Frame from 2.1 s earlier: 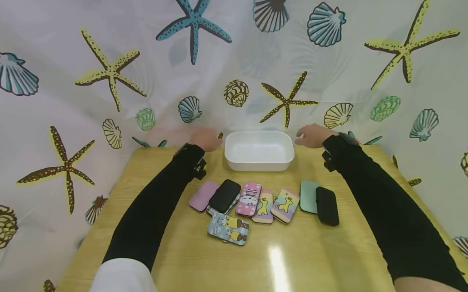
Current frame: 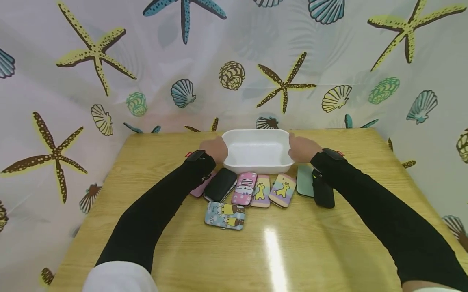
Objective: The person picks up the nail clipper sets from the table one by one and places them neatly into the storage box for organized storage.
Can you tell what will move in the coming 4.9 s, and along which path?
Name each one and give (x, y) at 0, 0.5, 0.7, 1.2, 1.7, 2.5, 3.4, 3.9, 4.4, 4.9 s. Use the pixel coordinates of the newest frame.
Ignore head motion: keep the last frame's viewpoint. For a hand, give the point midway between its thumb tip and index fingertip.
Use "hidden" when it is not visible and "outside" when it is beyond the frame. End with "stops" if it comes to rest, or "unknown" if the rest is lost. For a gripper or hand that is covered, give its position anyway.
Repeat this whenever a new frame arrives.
black nail clipper case: (324, 192) (324, 192) (324, 192) (324, 192) (322, 189) (313, 161) (273, 156) (273, 158) (277, 157) (277, 157)
right hand: (289, 143) (289, 143) (288, 142) (297, 146) (312, 182) (307, 160) (272, 156) (269, 160) (282, 147) (302, 177)

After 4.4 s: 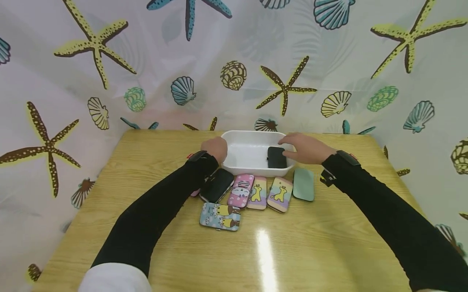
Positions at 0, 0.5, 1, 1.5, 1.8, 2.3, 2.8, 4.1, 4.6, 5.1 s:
mint green nail clipper case: (303, 184) (304, 184) (301, 184) (302, 184) (308, 177) (296, 150) (260, 150) (253, 159) stops
right hand: (281, 150) (300, 180) (295, 183) (296, 182) (303, 174) (288, 150) (256, 151) (251, 162) (251, 164) (253, 157)

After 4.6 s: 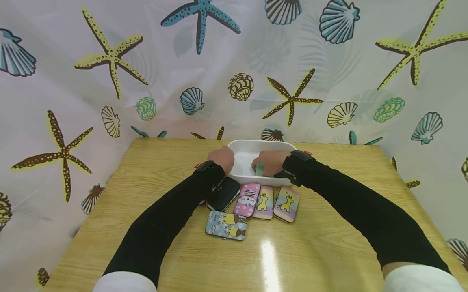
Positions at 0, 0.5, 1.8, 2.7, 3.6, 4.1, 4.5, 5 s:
pastel giraffe nail clipper case: (287, 204) (287, 204) (285, 205) (278, 204) (248, 157) (241, 163) stops
right hand: (257, 172) (259, 165) (277, 203) (269, 202) (244, 156) (237, 163) (237, 166) (237, 169)

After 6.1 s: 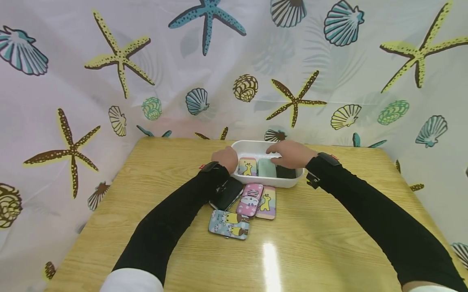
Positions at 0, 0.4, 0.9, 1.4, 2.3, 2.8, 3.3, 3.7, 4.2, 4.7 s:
blue cartoon nail clipper case: (229, 225) (229, 225) (229, 225) (229, 225) (229, 225) (238, 227) (248, 218) (254, 200) (254, 206) (253, 207)
left hand: (232, 156) (232, 157) (232, 156) (233, 153) (246, 212) (240, 220) (250, 214) (255, 197) (260, 203) (256, 204)
right hand: (268, 158) (290, 153) (297, 160) stops

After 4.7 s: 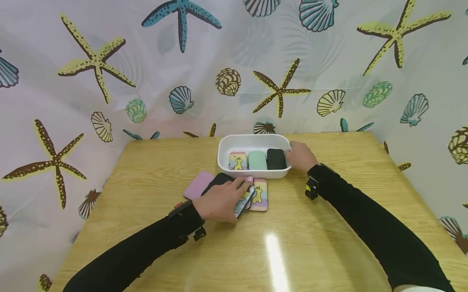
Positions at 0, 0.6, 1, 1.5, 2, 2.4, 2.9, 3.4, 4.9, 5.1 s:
blue cartoon nail clipper case: (244, 201) (258, 170) (268, 151) (275, 155) (280, 157) (282, 157) (281, 157) (281, 156) (277, 158) (277, 158)
left hand: (246, 198) (263, 169) (269, 152) (276, 159) (279, 162) (282, 162) (281, 162) (280, 161) (253, 196) (254, 195)

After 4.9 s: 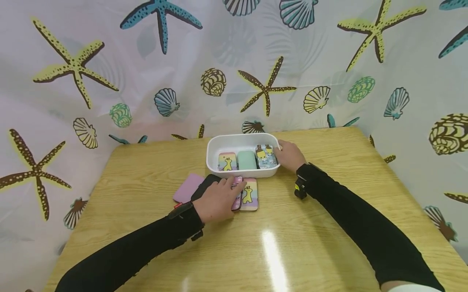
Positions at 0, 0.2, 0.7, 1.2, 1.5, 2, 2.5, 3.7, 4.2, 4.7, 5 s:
pink cartoon nail clipper case: (236, 195) (236, 194) (236, 197) (237, 198) (240, 197) (243, 173) (248, 155) (250, 160) stops
left hand: (242, 196) (243, 195) (243, 200) (243, 200) (247, 197) (249, 169) (251, 153) (252, 158) stops

